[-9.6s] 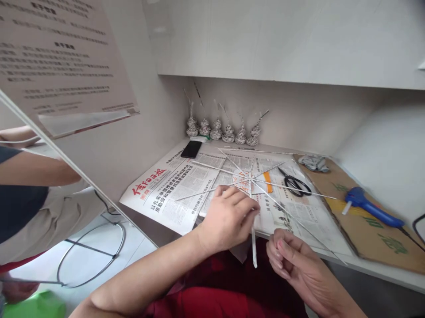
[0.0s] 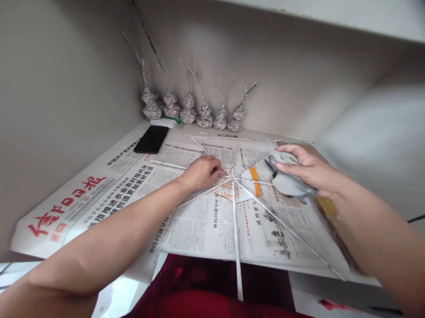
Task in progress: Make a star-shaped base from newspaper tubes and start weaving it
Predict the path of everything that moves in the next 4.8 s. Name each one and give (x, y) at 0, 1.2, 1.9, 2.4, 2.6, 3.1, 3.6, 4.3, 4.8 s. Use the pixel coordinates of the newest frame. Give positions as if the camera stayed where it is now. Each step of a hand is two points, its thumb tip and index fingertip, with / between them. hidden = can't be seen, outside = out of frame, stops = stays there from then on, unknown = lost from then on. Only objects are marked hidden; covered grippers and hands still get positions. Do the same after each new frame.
grey cloth: hidden (227, 180) (225, 182) (225, 185) (232, 187) (223, 188) (226, 185) (232, 185) (229, 178)

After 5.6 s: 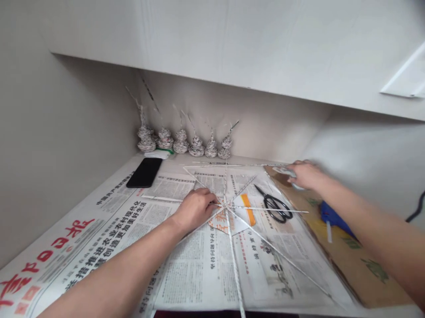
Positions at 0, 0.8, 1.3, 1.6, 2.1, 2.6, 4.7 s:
grey cloth: (290, 174) (297, 181) stops
pair of long newspaper tubes: (242, 165) (241, 164) (235, 166) (233, 155) (242, 130) (232, 153) hidden
right hand: (286, 176)/(281, 171) (231, 166)/(233, 162) (226, 168)/(226, 163) (233, 157)/(228, 156) (246, 135)/(240, 133) (229, 154)/(229, 153) (196, 180)/(194, 171)

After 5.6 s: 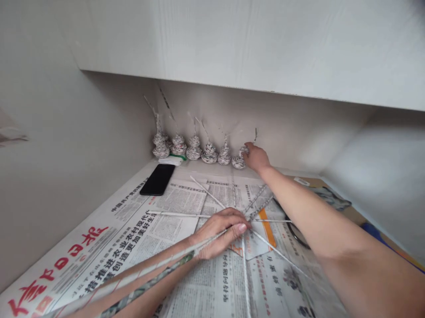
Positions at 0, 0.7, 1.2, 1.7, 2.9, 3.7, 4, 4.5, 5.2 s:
pair of long newspaper tubes: (206, 242) (207, 244) (197, 214) (181, 202) (194, 190) (238, 203) (238, 200) (231, 192) (228, 190)
left hand: (245, 226)/(255, 229) (246, 226)/(255, 228) (225, 198)/(238, 211) (209, 182)/(221, 195) (228, 176)/(237, 186) (235, 196)/(238, 195) (222, 183)/(229, 190) (203, 178)/(211, 182) (195, 177)/(202, 180)
right hand: (244, 153)/(245, 144) (239, 163)/(234, 150) (264, 167)/(259, 169) (286, 212)/(285, 213) (262, 196)/(250, 197) (265, 199)/(264, 198) (272, 192)/(272, 196) (295, 188)/(291, 191) (311, 187)/(301, 191)

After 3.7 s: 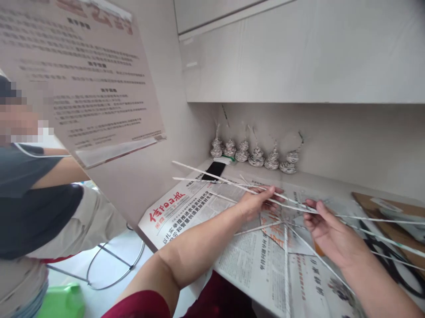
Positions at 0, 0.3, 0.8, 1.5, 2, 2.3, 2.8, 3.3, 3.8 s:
pair of long newspaper tubes: (282, 200) (283, 197) (276, 190) (274, 188) (279, 194) (282, 195) (276, 191) (269, 178) (269, 193)
left hand: (280, 190)/(283, 193) (268, 179)/(274, 187) (251, 174)/(258, 179) (244, 173)/(250, 176) (248, 171)/(255, 176) (255, 171)/(261, 177) (253, 170)/(257, 174) (260, 172)/(259, 172) (281, 191)/(284, 189)
right hand: (313, 201)/(313, 202) (324, 197)/(323, 202) (357, 198)/(351, 201) (386, 204)/(370, 206) unknown

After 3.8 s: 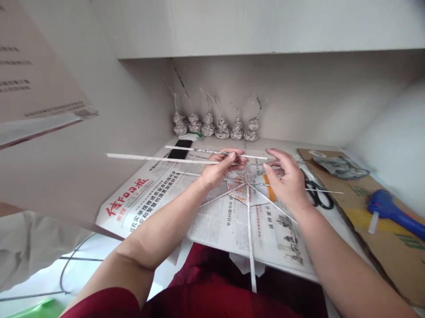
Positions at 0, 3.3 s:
left hand: (237, 154)/(241, 153) (230, 153)/(233, 151)
right hand: (267, 166)/(268, 151) (273, 207)/(267, 194)

